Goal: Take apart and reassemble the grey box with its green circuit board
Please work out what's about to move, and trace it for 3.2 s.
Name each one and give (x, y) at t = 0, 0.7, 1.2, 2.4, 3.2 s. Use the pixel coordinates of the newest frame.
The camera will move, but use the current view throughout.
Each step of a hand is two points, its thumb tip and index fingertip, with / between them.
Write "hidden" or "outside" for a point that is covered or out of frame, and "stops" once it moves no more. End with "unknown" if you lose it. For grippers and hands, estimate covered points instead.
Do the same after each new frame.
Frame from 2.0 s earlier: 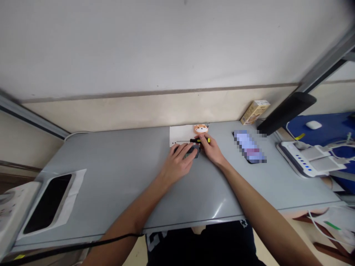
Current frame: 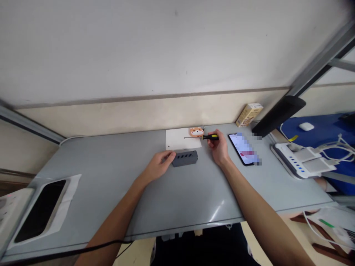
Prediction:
black and yellow screwdriver: (208, 137) (201, 146) (201, 146) (206, 137) (217, 141)
left hand: (175, 156)/(178, 159) (168, 153)/(173, 154) (168, 156)/(175, 154) (175, 160)/(181, 151) (184, 161)/(190, 153)
right hand: (217, 129)/(210, 135) (206, 137)/(201, 144) (206, 137)/(202, 144) (215, 129)/(207, 135) (223, 131)/(221, 137)

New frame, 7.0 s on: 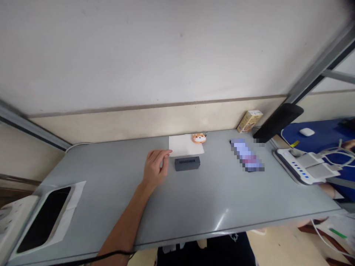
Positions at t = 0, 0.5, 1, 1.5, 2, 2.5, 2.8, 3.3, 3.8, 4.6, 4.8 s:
black and yellow screwdriver: hidden hidden outside (224, 169) (221, 178) (207, 181) (205, 181) (209, 176) (212, 169) stops
left hand: (165, 156)/(172, 153) (168, 158)/(175, 155) (178, 168)/(181, 159) (179, 160)/(179, 159) (180, 160)/(182, 160) (177, 160)/(182, 158) (177, 162)/(182, 162) (180, 169)/(184, 170) (188, 171)/(187, 171) (178, 148)/(177, 147) (174, 151)/(175, 150)

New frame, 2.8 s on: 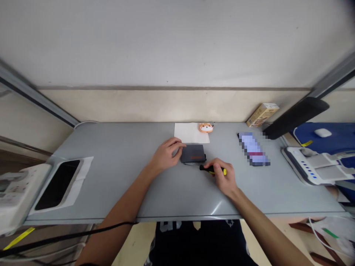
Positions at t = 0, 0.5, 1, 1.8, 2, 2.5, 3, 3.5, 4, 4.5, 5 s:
black and yellow screwdriver: (209, 169) (212, 164) (217, 159) (217, 158) (219, 158) (213, 132) (207, 142) (211, 141) (207, 147) (215, 140) (222, 135)
grey box base: (193, 155) (193, 156) (193, 155) (192, 156) (192, 156) (186, 159) (180, 159) (180, 159) (182, 161) (181, 160) (177, 158)
grey box lid with red lettering: (193, 152) (193, 153) (193, 152) (191, 152) (191, 152) (187, 157) (180, 158) (180, 158) (182, 160) (181, 159) (177, 156)
left hand: (181, 149)/(186, 148) (184, 155)/(188, 156) (192, 158)/(191, 158) (183, 135)/(182, 135) (179, 138)/(180, 137) (179, 150)/(186, 145) (174, 145)/(184, 146) (178, 146)/(183, 145) (187, 157)/(192, 155) (189, 154)/(189, 156) (181, 136)/(180, 136)
right hand: (213, 163)/(205, 170) (219, 156)/(209, 164) (229, 150)/(216, 157) (227, 151)/(216, 157) (230, 151)/(218, 158) (220, 120)/(213, 131) (210, 132)/(205, 140) (216, 129)/(210, 140) (209, 134)/(206, 145) (221, 126)/(215, 137) (231, 124)/(223, 131)

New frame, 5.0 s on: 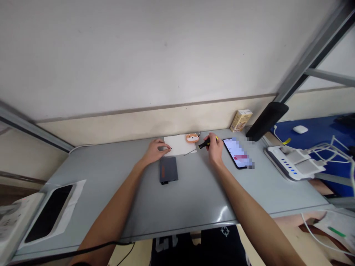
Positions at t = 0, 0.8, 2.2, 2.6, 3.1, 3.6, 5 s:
black and yellow screwdriver: (205, 144) (209, 150) (192, 162) (201, 156) (193, 157) (193, 151) (169, 145)
grey box base: (169, 171) (180, 171) stops
grey box lid with red lettering: (169, 168) (180, 168) (186, 168) (195, 163) (191, 166) (201, 160) (201, 160)
left hand: (170, 149)/(170, 149) (177, 179)/(178, 163) (179, 183)/(179, 159) (176, 179)/(176, 159) (175, 179)/(176, 160) (171, 163)/(172, 164) (167, 162)/(171, 164)
right hand: (210, 134)/(205, 141) (210, 137)/(209, 146) (189, 154)/(189, 163) (200, 146)/(199, 156) (187, 152)/(186, 160) (197, 142)/(192, 150) (169, 140)/(165, 139)

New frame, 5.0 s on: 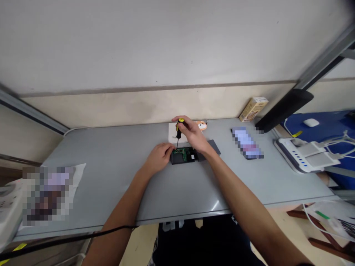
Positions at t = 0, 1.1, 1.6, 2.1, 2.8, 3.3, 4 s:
black and yellow screwdriver: (180, 129) (185, 129) (185, 130) (186, 131) stops
right hand: (180, 124)/(175, 123) (192, 117)/(185, 124) (193, 119)/(186, 125) (194, 120)/(188, 126) (196, 119)/(186, 120) (196, 119)/(187, 125) (203, 118)/(187, 128)

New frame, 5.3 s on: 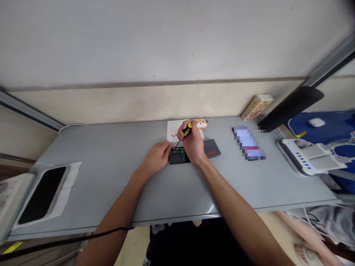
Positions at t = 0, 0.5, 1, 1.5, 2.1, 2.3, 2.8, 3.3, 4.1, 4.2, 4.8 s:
black and yellow screwdriver: (186, 132) (192, 128) (211, 122) (234, 118) (224, 121) (219, 123) (214, 143) (212, 143) (209, 146) stops
grey box lid with red lettering: (210, 149) (210, 149) (210, 149) (210, 149) (210, 149) (210, 149) (202, 152) (201, 150) (198, 150) stops
green circuit board: (182, 154) (182, 154) (182, 154) (182, 154) (183, 153) (184, 152) (197, 177) (192, 172) (192, 172) (192, 172) (195, 174)
left hand: (171, 147)/(174, 151) (173, 146)/(174, 150) (176, 142)/(177, 145) (193, 134)/(192, 134) (188, 159)/(190, 144) (188, 159)/(191, 143) (201, 189)/(205, 171) (174, 149)/(174, 147) (168, 147)/(172, 145) (168, 147)/(172, 145) (193, 174)/(194, 171)
right hand: (199, 119)/(185, 129) (206, 116)/(191, 126) (225, 108)/(216, 118) (253, 108)/(236, 116) (238, 107)/(222, 120) (228, 110)/(214, 124) (205, 144)/(206, 146) stops

